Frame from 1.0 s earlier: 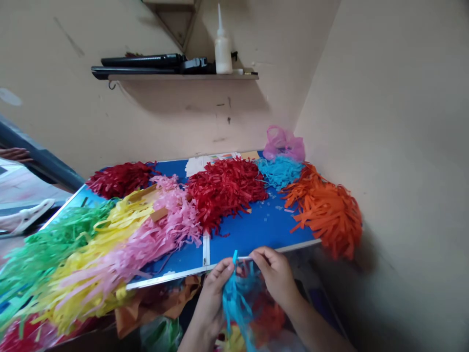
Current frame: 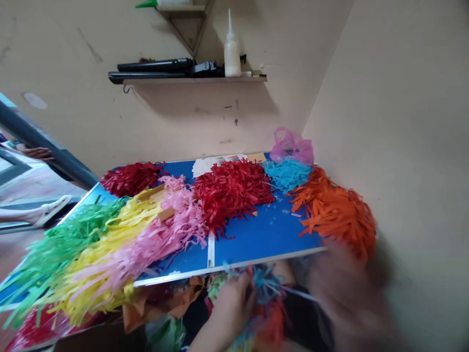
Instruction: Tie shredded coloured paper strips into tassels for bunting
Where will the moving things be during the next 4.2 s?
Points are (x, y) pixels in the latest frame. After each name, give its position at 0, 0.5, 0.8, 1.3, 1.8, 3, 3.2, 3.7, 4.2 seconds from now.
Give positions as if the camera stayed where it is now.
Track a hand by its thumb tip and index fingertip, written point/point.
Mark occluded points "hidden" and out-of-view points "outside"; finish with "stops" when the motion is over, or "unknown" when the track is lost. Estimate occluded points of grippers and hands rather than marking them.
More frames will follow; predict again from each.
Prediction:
light blue paper tassel: (264, 286) (253, 281) (258, 292) hidden hidden hidden hidden hidden hidden
red paper tassel: hidden (219, 197) (226, 227) (253, 300) (256, 304) (241, 309) (241, 309) (242, 316) (242, 322)
thin white string: (296, 292) (247, 279) (273, 276) (268, 274) (257, 276) (248, 270) (249, 275) (250, 283) (250, 288)
small clump of red paper strips: hidden hidden (232, 212) (252, 252) stops
left hand: (255, 292)/(255, 294) (228, 185)/(226, 185) (251, 238)/(256, 235) (252, 278)/(252, 271) (246, 285)/(254, 276) (240, 275)/(241, 273) (242, 276)/(242, 275) (244, 283)/(241, 280) (247, 288)/(244, 289)
right hand: (269, 254)/(264, 254) (257, 277)/(260, 288) (267, 275)/(269, 266) (250, 271)/(250, 275) (259, 271)/(253, 274) (251, 274)/(253, 298) (252, 279)/(261, 301) (250, 286)/(257, 310) (250, 287)/(257, 316)

